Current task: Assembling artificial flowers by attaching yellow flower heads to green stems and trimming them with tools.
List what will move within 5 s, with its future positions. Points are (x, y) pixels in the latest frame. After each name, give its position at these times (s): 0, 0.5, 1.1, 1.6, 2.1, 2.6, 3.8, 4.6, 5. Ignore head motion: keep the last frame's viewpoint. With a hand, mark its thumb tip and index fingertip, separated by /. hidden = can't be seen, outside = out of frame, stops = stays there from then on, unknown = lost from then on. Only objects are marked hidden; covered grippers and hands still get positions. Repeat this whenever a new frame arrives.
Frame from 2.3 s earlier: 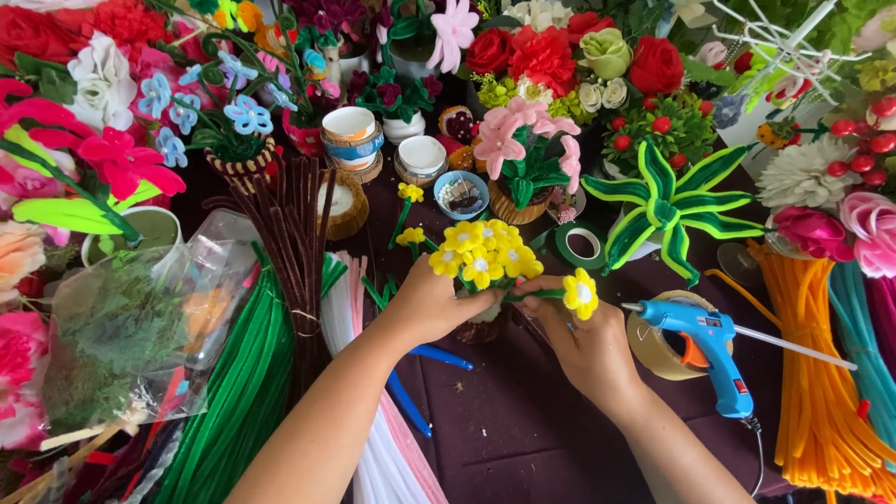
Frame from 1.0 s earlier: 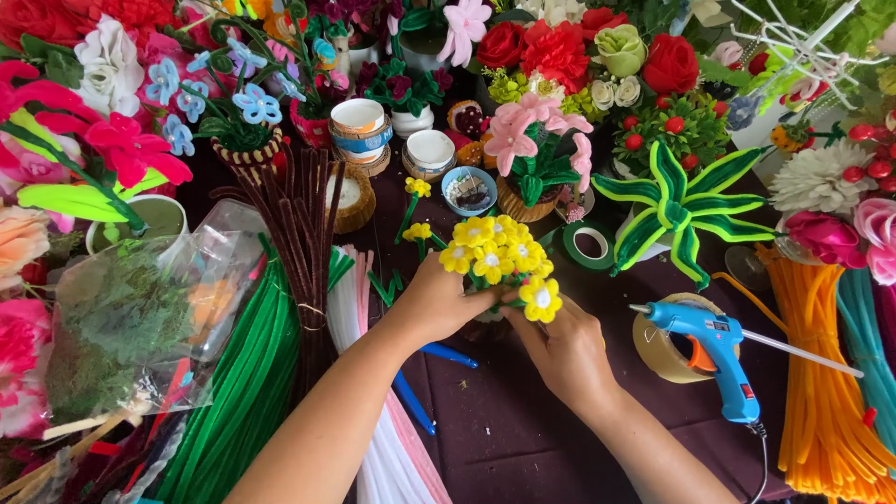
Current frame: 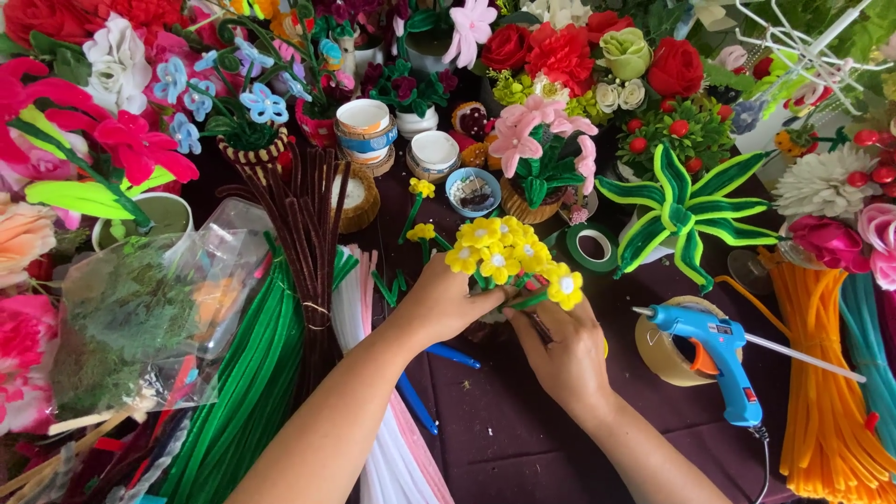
yellow flower with green stem: (561, 287) (543, 293) (539, 296) (529, 299) (528, 297) (524, 298) (522, 288) stops

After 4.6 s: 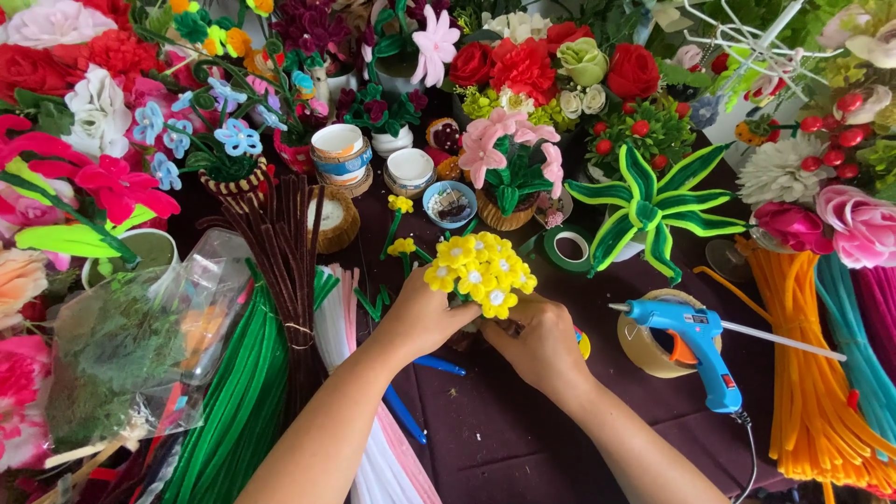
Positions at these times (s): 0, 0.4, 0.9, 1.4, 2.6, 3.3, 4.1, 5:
left hand: (480, 297)/(478, 279) (483, 292)/(474, 299) (489, 292)/(479, 295) (474, 304)/(473, 280) (475, 318)/(465, 274) (436, 284)/(443, 252) (415, 236)/(411, 245) (413, 240)/(412, 242)
right hand: (482, 319)/(493, 325) (483, 319)/(493, 319) (488, 320)/(493, 323) (505, 325)/(519, 310) (490, 300)/(492, 290) (497, 308)/(502, 294) (518, 327)/(511, 320) (467, 277)/(468, 265)

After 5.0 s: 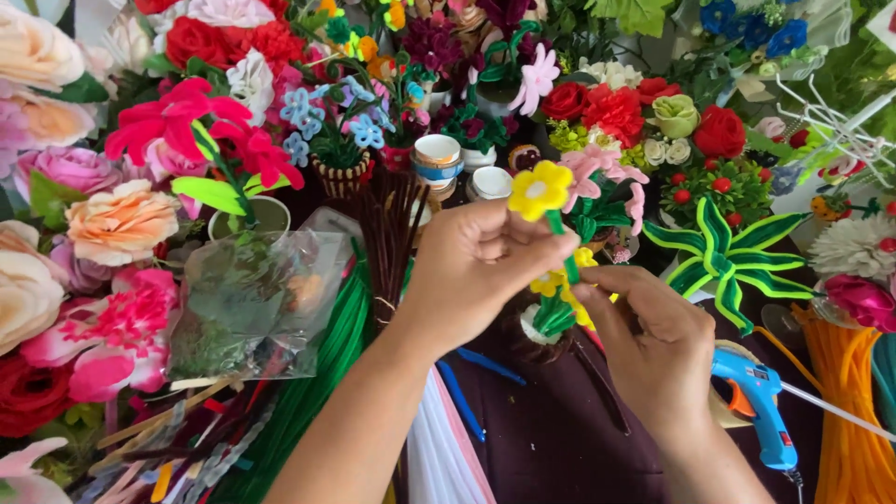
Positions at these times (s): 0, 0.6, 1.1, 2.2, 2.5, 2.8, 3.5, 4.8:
yellow flower with green stem: (543, 200) (555, 199) (712, 260) (612, 331) (596, 332) (592, 333) (573, 333) (565, 334)
left hand: (571, 248)/(557, 250) (567, 234)/(561, 240) (537, 278)/(537, 286) (551, 334)/(557, 307) (545, 330)/(544, 315) (544, 330)/(542, 316) (539, 329)/(542, 317) (535, 331)/(542, 319)
right hand: (580, 292)/(582, 281) (595, 283)/(602, 237) (690, 320)/(684, 298) (573, 348)/(577, 335) (562, 346)/(567, 338) (558, 348)/(566, 339) (554, 343)/(565, 343) (552, 351)/(563, 346)

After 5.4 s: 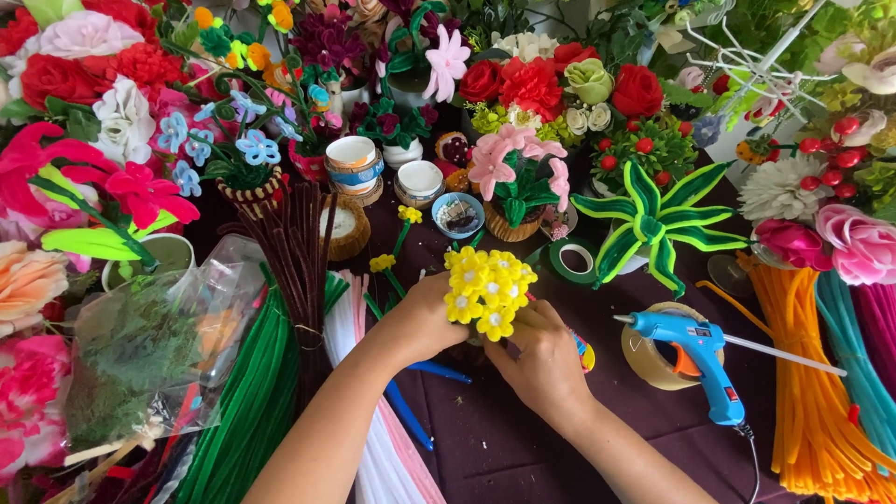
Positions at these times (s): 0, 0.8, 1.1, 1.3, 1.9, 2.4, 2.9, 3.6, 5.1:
yellow flower with green stem: (494, 321) (500, 325) (503, 322) (507, 327) (599, 280) (420, 202) (262, 155) (260, 175) (443, 222)
left hand: (466, 321)/(475, 308) (472, 321)/(473, 314) (466, 323)/(469, 315) (473, 322)/(477, 312) (418, 328)/(426, 340) (445, 279)/(454, 270) (318, 218)/(310, 224) (337, 220)/(318, 226) (419, 279)/(418, 273)
right hand: (484, 334)/(498, 335) (491, 342)/(501, 333) (490, 339)/(501, 338) (493, 342)/(503, 341) (555, 364)/(545, 372) (454, 308)/(436, 304) (387, 243)/(381, 232) (396, 252)/(408, 272) (491, 255)/(480, 248)

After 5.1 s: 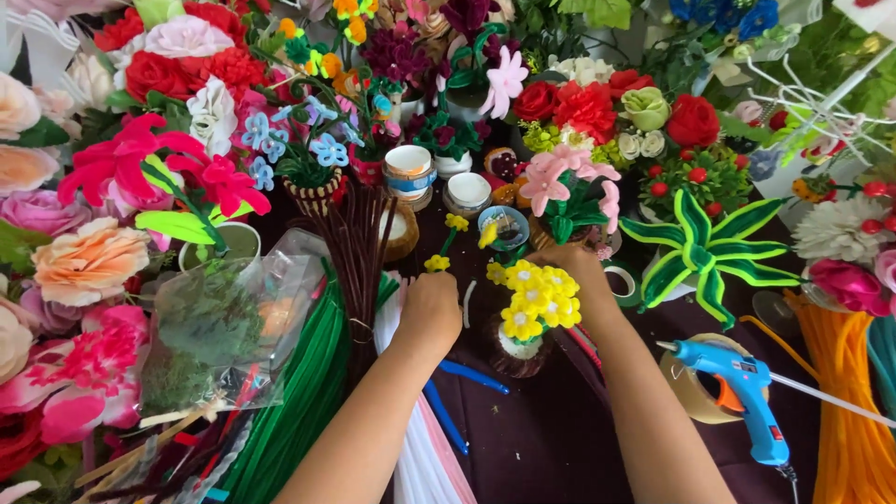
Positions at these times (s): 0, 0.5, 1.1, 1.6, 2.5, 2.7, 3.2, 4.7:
yellow flower with green stem: (490, 234) (493, 271) (491, 221) stops
small yellow bud sprig with green stem: (437, 263) (458, 227) (417, 228) (433, 268) (454, 232) stops
yellow pipe cleaner: hidden hidden hidden hidden hidden (409, 499) outside (397, 241)
left hand: (462, 287)/(461, 281) (451, 259)/(457, 248) (459, 233)/(474, 207) (421, 332)/(449, 299) (400, 378)/(413, 371) (403, 371)/(409, 366) (433, 397)/(488, 317) (411, 282)/(426, 256)
right hand: (534, 270)/(524, 263) (514, 272)/(508, 268) (601, 216)/(585, 202) outside outside outside outside (424, 317)/(414, 326)

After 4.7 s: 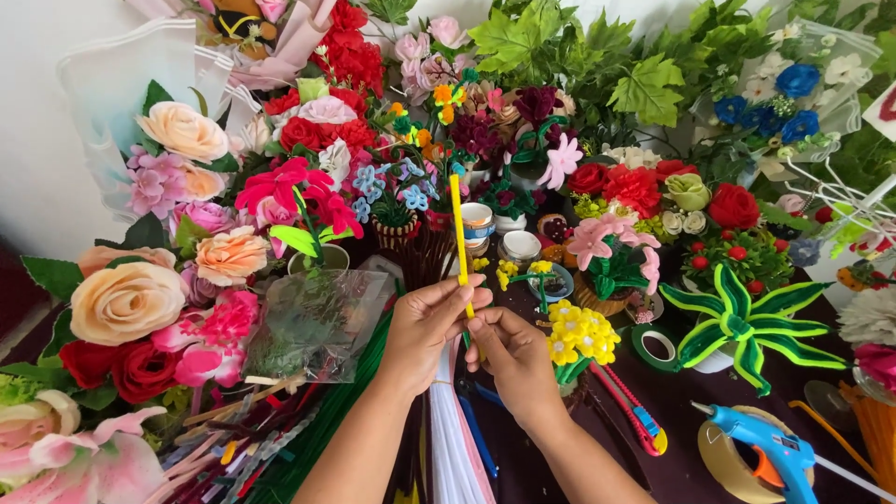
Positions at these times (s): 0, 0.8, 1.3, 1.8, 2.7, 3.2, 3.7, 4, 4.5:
small pot of yellow pipe-cleaner flowers: (577, 347) (577, 347) (556, 308) (562, 274) stops
yellow pipe cleaner: (462, 259) (433, 256) (480, 208) (496, 209) (510, 223) (493, 224) (482, 219) stops
left hand: (470, 290)/(482, 276) (441, 265)/(447, 250) (494, 220)/(492, 206) (507, 228)/(514, 211) (517, 237)/(528, 234) (500, 235)/(509, 223) (491, 227)/(500, 218) stops
right hand: (475, 322)/(465, 331) (561, 431)/(599, 374) (521, 369)/(569, 328) (578, 290)/(553, 280) (510, 300)/(498, 311) (509, 299)/(501, 306) (511, 294)/(509, 302) (507, 298)/(510, 305) (505, 303)/(497, 299)

